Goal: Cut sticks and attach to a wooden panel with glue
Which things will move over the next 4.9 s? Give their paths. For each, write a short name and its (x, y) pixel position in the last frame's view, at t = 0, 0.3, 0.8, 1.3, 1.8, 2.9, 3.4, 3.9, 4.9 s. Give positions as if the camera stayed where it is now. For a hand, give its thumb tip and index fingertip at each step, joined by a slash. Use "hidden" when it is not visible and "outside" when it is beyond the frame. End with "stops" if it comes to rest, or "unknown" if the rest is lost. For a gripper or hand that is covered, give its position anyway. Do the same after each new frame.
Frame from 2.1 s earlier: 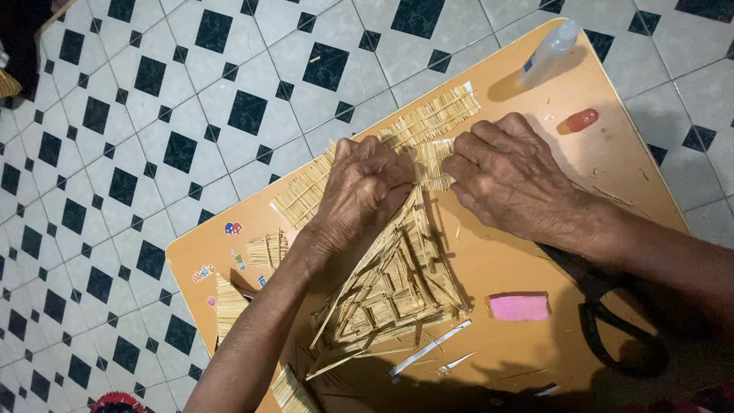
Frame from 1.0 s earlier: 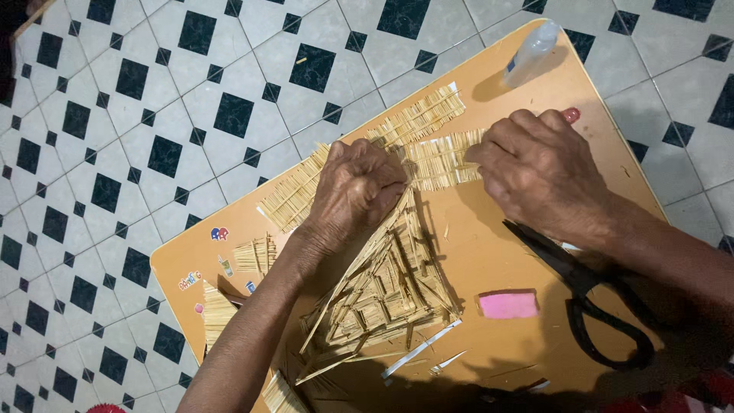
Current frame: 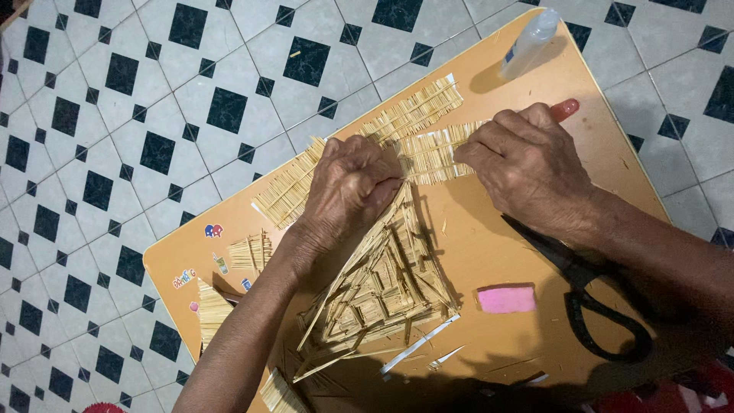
left hand: (402, 175)/(402, 187) (398, 172)/(394, 192) (361, 192)/(376, 183) outside outside outside outside outside outside
right hand: (483, 140)/(463, 156) (500, 142)/(470, 145) (581, 144)/(535, 139) (620, 248)/(614, 244) (501, 154)/(496, 150) (485, 129)/(496, 138) (493, 127)/(495, 142) (504, 160)/(489, 144) (505, 160)/(495, 154)

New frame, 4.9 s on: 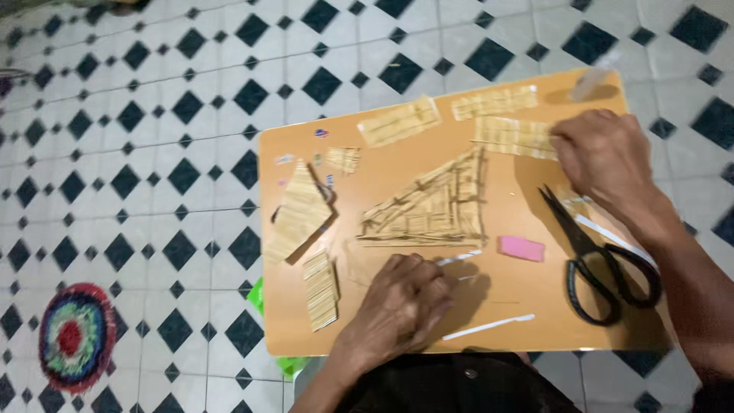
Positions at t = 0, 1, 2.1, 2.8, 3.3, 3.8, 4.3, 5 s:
left hand: (453, 299)/(446, 291) (349, 334)/(347, 325) (419, 291)/(433, 274) (431, 286)/(434, 282) (441, 290)/(444, 285) (445, 289)/(448, 284) (445, 287)/(450, 285) (441, 286)/(448, 278)
right hand: (559, 139)/(554, 134) (535, 277)/(530, 265) (503, 273)/(501, 268) (476, 210)/(478, 219) (471, 212)/(476, 218) (471, 213)/(475, 218) (476, 211)/(482, 215) (480, 215)/(493, 202)

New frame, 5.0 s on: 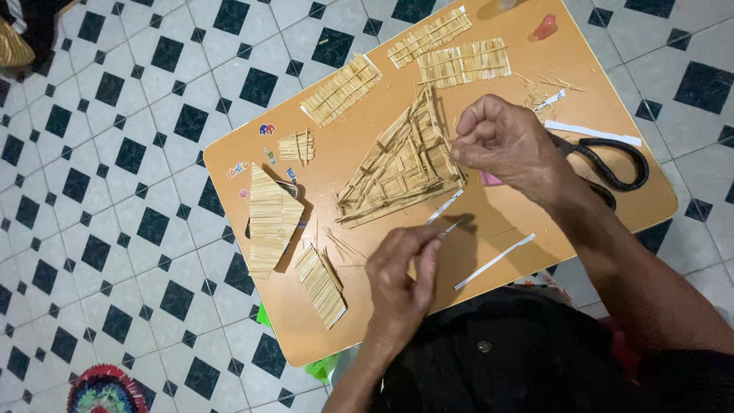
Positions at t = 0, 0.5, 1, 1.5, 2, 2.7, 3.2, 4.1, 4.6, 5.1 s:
thin bamboo stick: hidden (445, 185) (447, 126) (436, 125) (406, 126) (400, 126) (402, 123) hidden hidden (482, 151)
left hand: (437, 239)/(441, 229) (442, 171)/(441, 163) (448, 111)/(446, 110) (415, 114)/(420, 112) (379, 145)/(389, 146) (371, 129)/(378, 130) (369, 130)/(378, 131) (373, 168)/(377, 167) (372, 178)/(382, 173) (311, 227)/(305, 212)
right hand: (454, 155)/(462, 136) (444, 179)/(458, 142) (451, 142)/(454, 138) (454, 126)/(463, 135) (428, 116)/(448, 128) (417, 125)/(423, 123) (421, 121)/(426, 120) (510, 136)/(509, 143) (486, 129)/(505, 144) (456, 236)/(451, 241)

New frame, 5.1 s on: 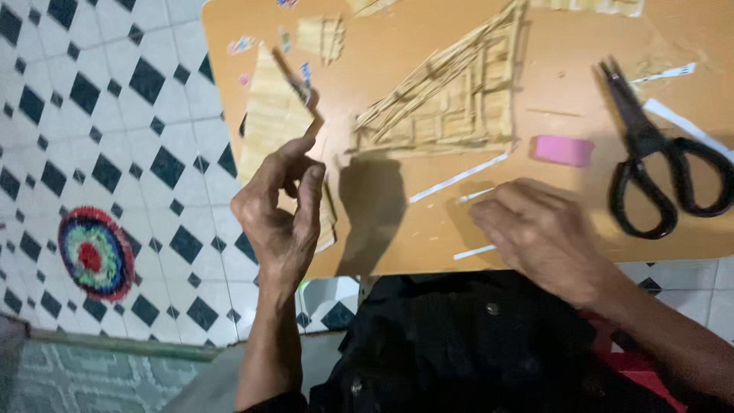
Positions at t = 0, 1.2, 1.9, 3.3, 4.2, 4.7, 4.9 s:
short bamboo stick: hidden hidden hidden (465, 68) (468, 80) (468, 83) (472, 85)
left hand: (315, 163)/(312, 141) (315, 242)/(322, 233) (424, 231)/(431, 230) (418, 100)/(452, 55) (440, 114)/(467, 69) (448, 112)/(471, 73) (446, 114)/(476, 70)
right hand: (482, 214)/(474, 217) (399, 240)/(418, 250) (437, 233)/(439, 234) (482, 60)/(489, 59) (488, 67)/(484, 71) (493, 71)/(483, 71) (493, 77)/(482, 70)

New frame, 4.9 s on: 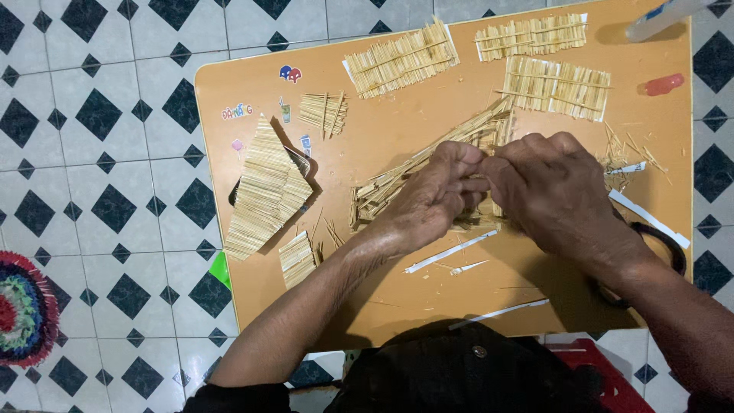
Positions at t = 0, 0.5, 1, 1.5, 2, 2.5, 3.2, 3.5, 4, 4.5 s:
left hand: (452, 197)/(480, 161) (447, 203)/(478, 168) (452, 197)/(475, 168) (465, 194)/(478, 167) (463, 192)/(478, 166) (474, 202)/(493, 161) (266, 351)/(280, 331) (272, 324)/(280, 308) (314, 296)/(305, 300) (312, 286)/(305, 301)
right hand: (500, 173)/(489, 166) (515, 176)/(507, 187) (519, 164)/(507, 176) (497, 164)/(498, 178) (494, 163)/(510, 177) (534, 183)/(529, 187) (375, 304)/(386, 310) (363, 287)/(373, 297) (346, 288)/(358, 289) (336, 284)/(340, 284)

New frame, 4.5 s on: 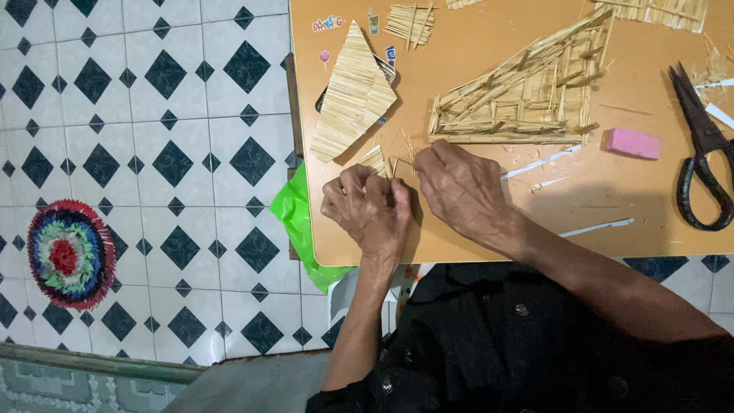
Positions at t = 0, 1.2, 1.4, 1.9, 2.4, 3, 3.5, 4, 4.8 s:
short bamboo stick: (408, 164) hidden hidden hidden (533, 168) (517, 165) (560, 171) (617, 179) (606, 57)
left hand: (392, 184)/(386, 197) (490, 197)/(503, 193) (494, 196)/(505, 192) (544, 192)/(542, 191) (525, 157)/(525, 161) (511, 159)/(513, 159) (575, 176)/(570, 182) (624, 176)/(622, 180) (577, 77)/(586, 60)
right hand: (421, 175)/(426, 174) (544, 179)/(556, 194) (529, 177)/(541, 193) (536, 193)/(551, 196) (558, 174)/(562, 166) (569, 166)/(564, 163) (576, 184)/(586, 181) (633, 171)/(639, 167) (641, 61)/(657, 61)

